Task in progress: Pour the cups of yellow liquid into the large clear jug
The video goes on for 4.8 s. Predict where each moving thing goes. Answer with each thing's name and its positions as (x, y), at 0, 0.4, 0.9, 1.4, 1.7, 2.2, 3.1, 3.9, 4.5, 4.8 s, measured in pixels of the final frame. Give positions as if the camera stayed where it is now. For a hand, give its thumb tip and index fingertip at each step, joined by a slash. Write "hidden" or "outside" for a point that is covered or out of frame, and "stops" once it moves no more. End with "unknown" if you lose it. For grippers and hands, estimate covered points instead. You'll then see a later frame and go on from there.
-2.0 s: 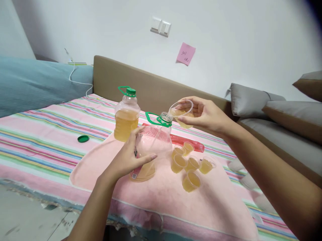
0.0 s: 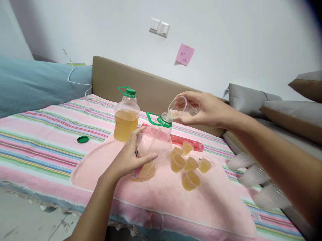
clear plastic cup: (181, 109) (181, 109) (179, 106) (175, 105) (173, 105) (171, 104) hidden (222, 141) (229, 158) (231, 156)
left hand: (157, 155)/(145, 129) (157, 154)/(146, 128) (157, 154)/(145, 128) (157, 154)/(145, 128) (157, 154)/(146, 128) (157, 153)/(145, 128) (156, 153)/(145, 128) (153, 151)/(143, 126) (144, 146)/(139, 123) (146, 144)/(141, 122)
right hand: (176, 123)/(174, 108) (177, 122)/(173, 108) (173, 123)/(172, 109) (172, 120)/(169, 106) (171, 121)/(170, 107) (161, 114)/(172, 105) unknown

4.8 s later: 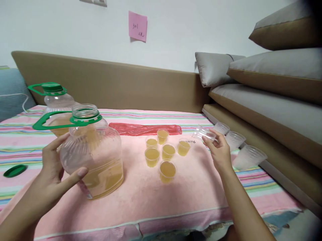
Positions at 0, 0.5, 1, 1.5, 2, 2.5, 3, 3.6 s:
clear plastic cup: (203, 135) (200, 139) (196, 138) (194, 136) (195, 136) (193, 137) stops
left hand: (86, 159)/(67, 133) (88, 160)/(69, 132) (85, 160)/(67, 133) (85, 164)/(67, 133) (89, 164)/(68, 134) stops
right hand: (202, 136)/(209, 130) (193, 140)/(203, 130) (190, 139)/(202, 128) (191, 139)/(200, 127) (193, 138)/(204, 127) (191, 139)/(201, 128) (191, 139)/(202, 127) (191, 139)/(199, 130)

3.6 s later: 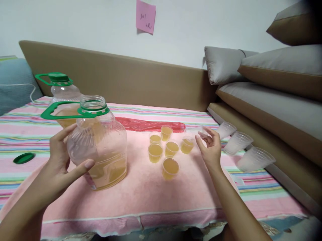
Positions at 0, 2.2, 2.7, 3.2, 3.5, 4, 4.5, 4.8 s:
clear plastic cup: (197, 137) (259, 156) (259, 156) stops
clear plastic cup: (170, 169) (170, 169) (170, 169) (170, 169) (170, 169) (171, 169) (171, 169) (178, 166)
right hand: (196, 136)/(205, 128) (256, 149)/(288, 149) (256, 151)/(285, 149) (230, 148)/(241, 140) (192, 147)/(200, 137) (168, 179)/(171, 161) (167, 173)/(170, 159) (174, 168)/(176, 153)

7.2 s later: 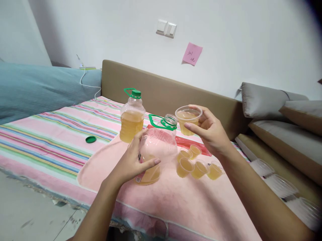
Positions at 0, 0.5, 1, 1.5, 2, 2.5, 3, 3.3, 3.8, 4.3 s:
clear plastic cup: (188, 120) (188, 118) (188, 116) (188, 114) (188, 113) (187, 112) (187, 111) stops
right hand: (183, 125)/(188, 108) (183, 126)/(188, 106) (183, 125)/(186, 106) (183, 125)/(185, 104) (183, 125)/(184, 104) (183, 124)/(182, 103) (183, 124)/(181, 103) (183, 124)/(180, 102) (183, 124)/(177, 103) (183, 123)/(175, 101)

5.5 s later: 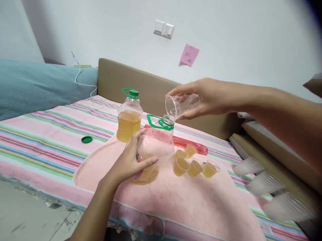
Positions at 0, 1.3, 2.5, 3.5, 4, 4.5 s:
clear plastic cup: (181, 106) (178, 104) (237, 170) (231, 164) (240, 164) (231, 160)
large open clear jug with green handle: (153, 151) (153, 151) (151, 147) (151, 145) stops
left hand: (157, 158)/(145, 130) (156, 158)/(144, 130) (146, 149)/(142, 126) (147, 149)/(141, 125) (146, 150)/(140, 126) (150, 151)/(141, 125)
right hand: (179, 119)/(169, 99) (171, 108)/(167, 99) (241, 164)/(240, 161) (228, 164)/(240, 160) (226, 160)/(250, 155) (225, 160)/(241, 155)

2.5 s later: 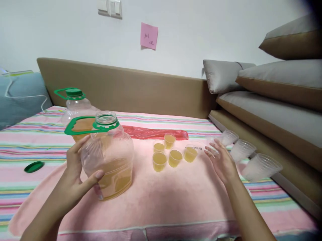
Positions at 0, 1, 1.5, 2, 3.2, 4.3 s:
clear plastic cup: (213, 150) (206, 146) (213, 144) (205, 143) (200, 144) (202, 144)
right hand: (214, 144)/(214, 140) (203, 148)/(214, 139) (200, 144)/(221, 132) (200, 144)/(213, 134) (198, 146)/(207, 136) (200, 144)/(208, 135)

